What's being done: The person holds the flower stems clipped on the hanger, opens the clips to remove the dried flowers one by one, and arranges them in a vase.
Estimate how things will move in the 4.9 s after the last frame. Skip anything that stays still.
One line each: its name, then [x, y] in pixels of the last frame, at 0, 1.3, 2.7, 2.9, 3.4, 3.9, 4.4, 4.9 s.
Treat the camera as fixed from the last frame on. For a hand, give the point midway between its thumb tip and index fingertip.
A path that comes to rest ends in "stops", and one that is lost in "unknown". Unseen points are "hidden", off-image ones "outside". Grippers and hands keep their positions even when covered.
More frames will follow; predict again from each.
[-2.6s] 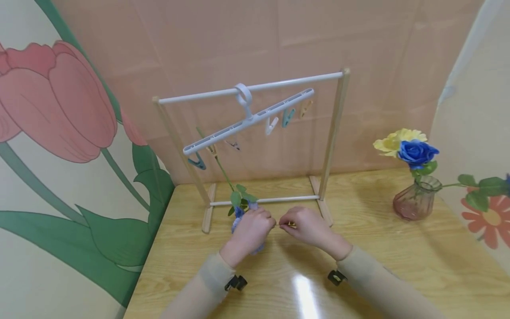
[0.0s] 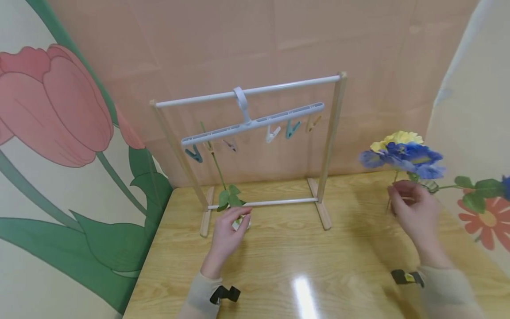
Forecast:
blue-purple iris flower: hidden [435, 166] [443, 173] [441, 178] [436, 181] stops

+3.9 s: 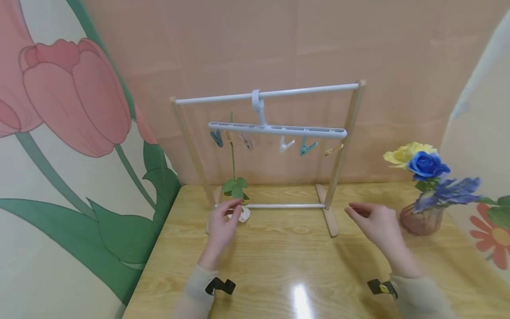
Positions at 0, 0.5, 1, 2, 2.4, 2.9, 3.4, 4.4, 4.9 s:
white rose with leafy stem: [236, 189] [236, 189] [239, 190] [234, 202] [234, 207] [234, 208] [231, 211] [227, 224] [222, 228]
left hand: [251, 203] [239, 170] [244, 165] [238, 180] [238, 183] [238, 185] [237, 187] [237, 194] [245, 206]
right hand: [358, 207] [321, 207] [307, 211] [252, 174] [241, 160] [228, 157] [230, 157] [231, 156] [265, 177]

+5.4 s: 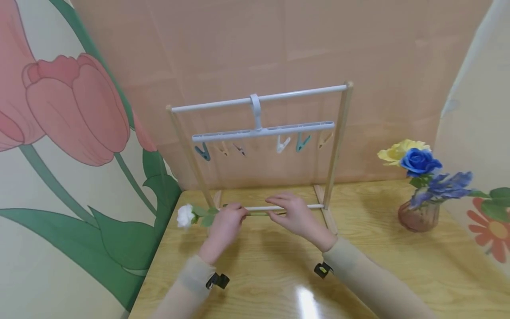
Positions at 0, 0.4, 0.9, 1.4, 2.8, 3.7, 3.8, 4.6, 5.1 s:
white rose with leafy stem: [209, 214] [219, 209] [223, 210] [229, 207] [283, 199] [403, 184] [446, 168] [480, 161] [418, 157]
left hand: [257, 216] [266, 218] [270, 219] [273, 221] [254, 209] [246, 205] stops
right hand: [275, 207] [277, 219] [277, 223] [277, 225] [328, 211] [419, 205] [434, 197] [461, 171] [436, 182]

